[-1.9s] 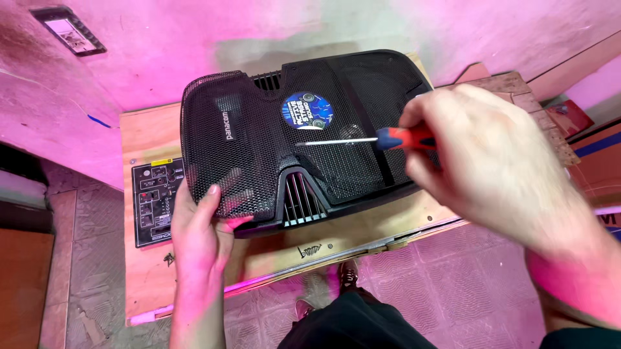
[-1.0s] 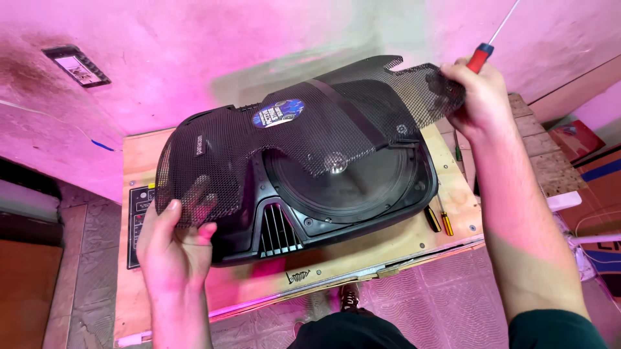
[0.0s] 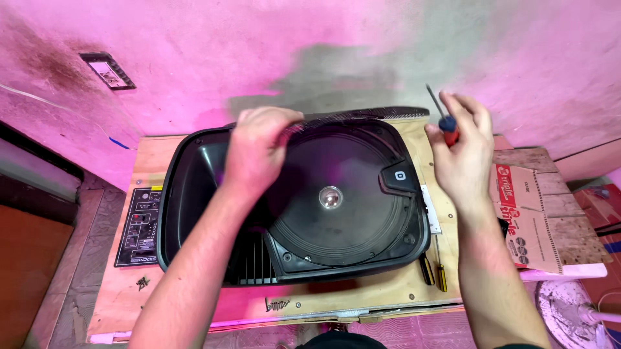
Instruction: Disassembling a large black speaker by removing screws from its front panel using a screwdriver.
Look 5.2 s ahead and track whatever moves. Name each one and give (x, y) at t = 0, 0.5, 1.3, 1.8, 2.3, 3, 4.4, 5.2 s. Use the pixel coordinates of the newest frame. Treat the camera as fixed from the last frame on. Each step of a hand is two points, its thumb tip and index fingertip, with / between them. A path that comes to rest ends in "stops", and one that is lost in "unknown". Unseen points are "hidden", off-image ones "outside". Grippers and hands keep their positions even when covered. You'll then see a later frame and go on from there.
black perforated metal speaker grille: (330, 115) (318, 101) (315, 115) stops
red and blue screwdriver: (446, 123) (419, 114) (406, 166) (295, 249) (269, 247) (279, 236) (350, 238) (328, 248)
small dark screw: hidden hidden hidden hidden hidden (134, 295) (313, 258) (310, 255)
left hand: (292, 124)/(302, 123) (255, 96)/(251, 91) (278, 162)/(269, 144) (119, 295)/(125, 289) (137, 319)/(146, 302) (134, 299)/(139, 281) (304, 259)/(308, 260) (307, 253)/(317, 252)
right hand: (432, 124)/(446, 93) (402, 104)/(403, 101) (396, 169)/(403, 152) (299, 262)/(301, 247) (269, 256)/(275, 247) (282, 254)/(293, 233) (372, 226)/(381, 210) (331, 253)/(329, 235)

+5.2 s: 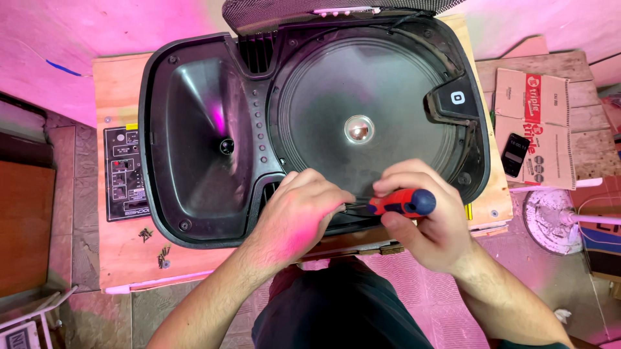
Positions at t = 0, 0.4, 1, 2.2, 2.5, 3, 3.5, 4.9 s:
red and blue screwdriver: (380, 206) (382, 212) (413, 210) (407, 207) (393, 204) (371, 203) (360, 206) (360, 207)
left hand: (340, 203)/(353, 203) (350, 207)/(344, 208) (355, 213)/(343, 218) (349, 210)/(348, 212) (348, 212)/(349, 205) (334, 212)/(356, 209) (360, 211)/(353, 208) (351, 208)/(359, 206)
right hand: (388, 213)/(380, 187) (363, 218)/(371, 204) (411, 208)/(413, 197) (408, 203)/(413, 190) (387, 200)/(394, 187) (384, 217)/(361, 187) (358, 230)/(399, 207) (425, 203)/(361, 193)

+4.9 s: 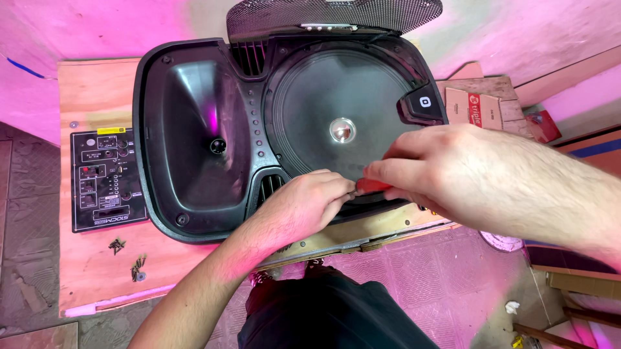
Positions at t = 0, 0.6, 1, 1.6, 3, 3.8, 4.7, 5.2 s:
left hand: (349, 195)/(356, 193) (348, 193)/(340, 200) (355, 200)/(365, 186) (358, 202)/(360, 200) (337, 231)/(324, 185) stops
right hand: (421, 178)/(366, 173) (382, 204)/(348, 163) (362, 209)/(414, 183) (356, 230)/(406, 193) (377, 201)/(396, 186) (390, 200)/(395, 206) (384, 206)/(398, 216) (384, 202)/(396, 212)

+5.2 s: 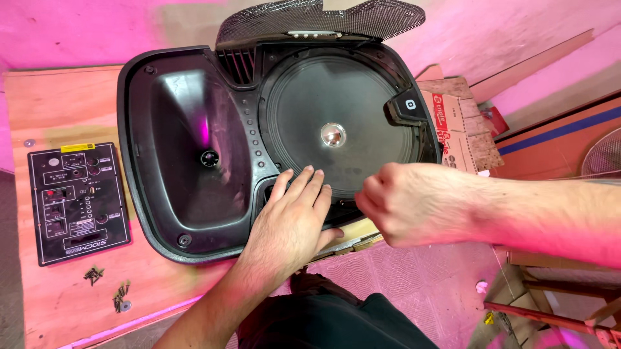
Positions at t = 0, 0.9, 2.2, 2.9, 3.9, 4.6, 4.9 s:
right hand: (390, 202)/(402, 210) (379, 200)/(402, 204) (392, 207)/(398, 212) (388, 205)/(397, 208) (392, 206)/(402, 217) (389, 213)/(402, 219) (377, 203)/(398, 217)

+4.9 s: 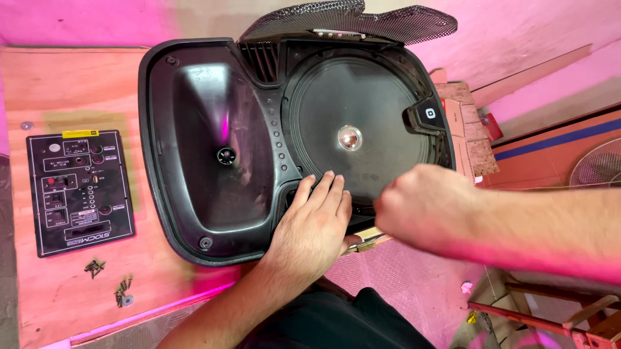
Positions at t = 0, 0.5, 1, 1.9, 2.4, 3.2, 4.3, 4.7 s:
red and blue screwdriver: hidden hidden hidden (367, 205) (151, 280) (115, 294) (224, 203) (385, 160)
small dark screw: hidden hidden hidden hidden hidden (105, 312) (162, 243) (328, 176)
left hand: (358, 243)/(346, 194) (358, 240)/(346, 191) (357, 241)/(344, 192) (356, 233)/(335, 211) (303, 242)/(265, 203) (300, 234)/(279, 199) (299, 254)/(250, 218) (308, 202)/(296, 183)
right hand: (397, 212)/(418, 228) (405, 225)/(414, 225) (406, 223)/(419, 224) (384, 223)/(350, 192) (176, 281)/(140, 277) (123, 284)/(117, 286) (260, 204)/(213, 197) (410, 161)/(380, 152)

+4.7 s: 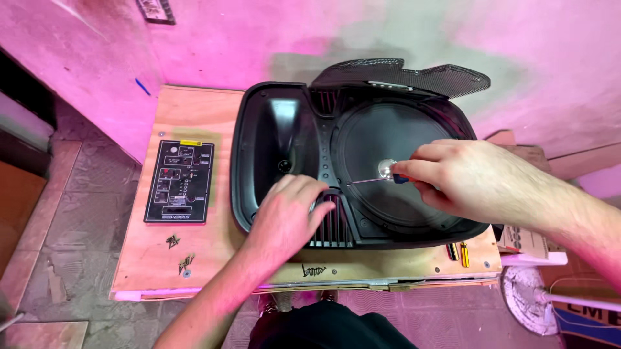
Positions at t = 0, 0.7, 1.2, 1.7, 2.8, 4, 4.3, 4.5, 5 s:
red and blue screwdriver: (399, 177) (392, 163) (389, 163) (385, 170) (399, 181) (397, 176) (396, 164) (384, 163) (367, 157)
small dark screw: (349, 183) (347, 173) (347, 172) (343, 177) (354, 185) (353, 180) (352, 171) (346, 173) (340, 175)
left hand: (333, 206)/(326, 188) (340, 174)/(341, 174) (336, 177)/(342, 182) (314, 175)/(335, 177) (348, 186)/(340, 185) (348, 179)/(340, 180) (347, 173)/(341, 172) (339, 176)/(335, 175) (333, 174)/(334, 176)
right hand: (421, 180)/(395, 170) (410, 171)/(387, 157) (406, 171)/(383, 156) (403, 180)/(380, 164) (414, 189)/(404, 183) (410, 184)/(402, 176) (410, 171)/(407, 167) (400, 170)/(400, 165) (378, 163)/(386, 155)

